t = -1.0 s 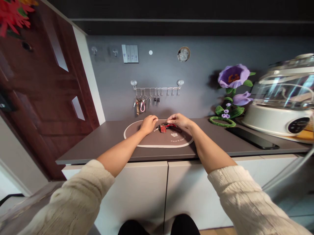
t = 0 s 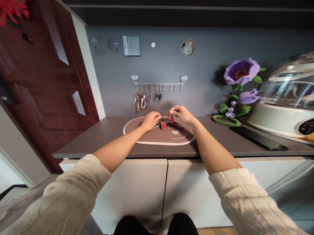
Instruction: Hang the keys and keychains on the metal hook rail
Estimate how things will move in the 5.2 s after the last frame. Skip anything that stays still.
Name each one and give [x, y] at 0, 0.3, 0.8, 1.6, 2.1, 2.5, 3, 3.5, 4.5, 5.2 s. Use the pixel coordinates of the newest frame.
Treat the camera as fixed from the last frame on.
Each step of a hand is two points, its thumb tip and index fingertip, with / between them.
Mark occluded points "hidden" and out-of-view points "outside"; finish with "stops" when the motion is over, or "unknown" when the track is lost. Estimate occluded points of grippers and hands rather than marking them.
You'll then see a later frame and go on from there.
keys with red strap clip: [171, 119] [169, 116] [168, 115] [165, 120] [162, 119] [163, 117] [166, 109] [165, 96] [165, 98] [164, 99]
left hand: [160, 116]/[161, 118] [161, 117]/[162, 118] [163, 115]/[164, 113] [164, 115]/[163, 117] [160, 110]/[160, 112] [158, 109]/[158, 111] [157, 113]/[158, 115] stops
right hand: [168, 112]/[171, 114] [169, 107]/[171, 109] [167, 107]/[167, 108] [163, 111]/[164, 111] [161, 113]/[161, 116] [161, 113]/[162, 117] [165, 103]/[166, 105] [166, 92]/[165, 92] [165, 95]/[164, 95] [164, 97]/[164, 98]

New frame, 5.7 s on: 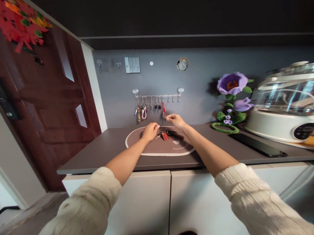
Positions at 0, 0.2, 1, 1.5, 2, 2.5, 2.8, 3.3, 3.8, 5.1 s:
key bunch with brown leather fob: [177, 136] [177, 136] [177, 136] [175, 135] [173, 133] [170, 131] [170, 130] [168, 126] stops
left hand: [158, 126]/[159, 128] [158, 126]/[159, 128] [159, 126]/[159, 128] [159, 127]/[160, 128] [160, 126]/[161, 127] [161, 125]/[162, 126] [161, 124]/[162, 125] [161, 121]/[162, 120] [165, 123]/[164, 120] [161, 118]/[161, 119]
right hand: [166, 119]/[166, 119] [168, 128]/[167, 127] [168, 131]/[167, 131] [168, 129]/[168, 129] [168, 127]/[168, 127] [167, 123]/[168, 124] [167, 121]/[168, 121] [168, 117]/[168, 118] [165, 118]/[164, 120] [164, 120]/[164, 119]

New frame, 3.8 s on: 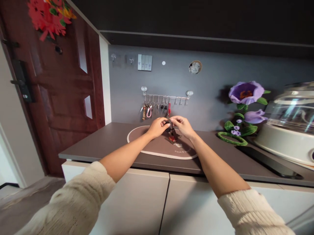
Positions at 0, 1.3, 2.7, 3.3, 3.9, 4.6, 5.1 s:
key bunch with brown leather fob: [172, 129] [170, 127] [175, 112] stops
left hand: [169, 124]/[169, 121] [166, 119]/[166, 120] [164, 124]/[165, 127] [164, 124]/[165, 127] [163, 124]/[164, 127] [163, 127]/[165, 129] [164, 129]/[164, 130]
right hand: [171, 119]/[169, 121] [169, 121]/[169, 120] [177, 102]/[179, 105] [177, 106]/[177, 108] [177, 110]/[178, 108] [175, 123]/[175, 122] [171, 132]/[171, 133]

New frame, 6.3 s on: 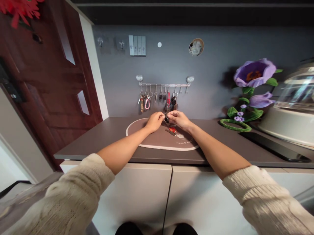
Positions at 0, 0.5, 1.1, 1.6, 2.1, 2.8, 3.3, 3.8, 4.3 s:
ring of black-headed keys: [167, 119] [166, 119] [177, 109] [183, 99] [182, 100] [181, 103] [180, 100] stops
left hand: [164, 116]/[165, 118] [164, 115]/[165, 116] [164, 119]/[165, 121] [164, 119]/[166, 121] [164, 119]/[165, 122] [164, 119]/[165, 121] [165, 121]/[166, 121] stops
right hand: [167, 115]/[168, 116] [168, 115]/[170, 116] [180, 103]/[181, 105] [184, 94]/[185, 94] [183, 95]/[184, 95] [182, 99]/[183, 99] [182, 109]/[183, 107] [175, 131]/[170, 128] [172, 130]/[169, 129]

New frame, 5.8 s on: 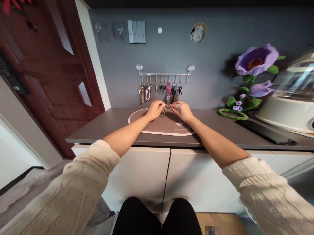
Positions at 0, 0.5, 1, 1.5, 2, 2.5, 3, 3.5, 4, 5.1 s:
keys with red tag: [167, 109] [164, 109] [166, 109] [172, 105] [183, 96] [189, 88] stops
left hand: [164, 105]/[165, 107] [162, 102]/[163, 104] [165, 103]/[166, 105] [166, 104]/[167, 105] [166, 109]/[168, 112] [166, 110]/[168, 114] [166, 110]/[167, 114] [166, 110]/[165, 99] [159, 122]/[144, 91] [150, 92]/[139, 88]
right hand: [170, 109]/[167, 106] [166, 111]/[164, 109] [167, 107]/[167, 107] [173, 103]/[173, 104] [185, 92]/[185, 94] [191, 83]/[192, 82] [188, 85]/[189, 87] [186, 93]/[187, 90] [175, 115]/[187, 92] [182, 90]/[194, 86]

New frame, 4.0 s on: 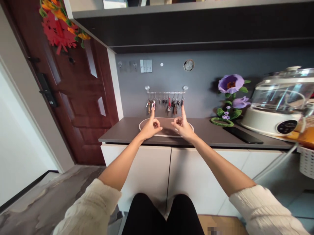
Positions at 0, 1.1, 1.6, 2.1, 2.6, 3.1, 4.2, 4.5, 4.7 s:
keys with red strap clip: [169, 104] [169, 104] [169, 104] [169, 104] [169, 104] [170, 102] [169, 121] hidden hidden
key bunch with brown leather fob: [174, 106] [174, 106] [174, 102] [177, 100] [173, 111] [175, 121] [175, 121] [175, 121] hidden
ring of black-headed keys: [178, 103] [178, 103] [178, 102] [181, 96] [171, 109] [171, 120] [171, 120] hidden hidden
keys with red tag: [182, 102] [182, 102] [180, 100] [183, 94] [173, 105] [165, 112] [165, 112] hidden hidden
keys with long tan pendant: [149, 107] [149, 107] [152, 103] [151, 98] [156, 111] hidden hidden hidden hidden
keys with pink loop strap: [153, 104] [153, 104] [159, 106] [156, 102] [153, 115] [157, 123] [151, 121] [151, 121] hidden
small silver key on ring: [159, 102] [159, 102] [158, 100] [158, 98] [160, 110] [163, 124] [158, 124] [158, 124] hidden
small black-headed key: [163, 102] [163, 102] [163, 102] [163, 102] [163, 102] [165, 102] [161, 120] stops
small black-headed key: [166, 102] [166, 102] [166, 102] [166, 102] [166, 102] [167, 103] [164, 120] stops
left hand: [162, 128]/[152, 108] [155, 106]/[146, 102] [161, 101]/[153, 101] [158, 98]/[150, 95] [160, 115]/[160, 109] [161, 126]/[162, 122] [158, 117]/[156, 116] [161, 117]/[158, 116] [153, 104]/[152, 115]
right hand: [172, 123]/[180, 107] [179, 104]/[189, 100] [171, 101]/[181, 99] [177, 95]/[184, 93] [171, 115]/[169, 108] [162, 104]/[169, 103] [169, 120]/[169, 116] [166, 121]/[167, 121] [168, 105]/[172, 117]

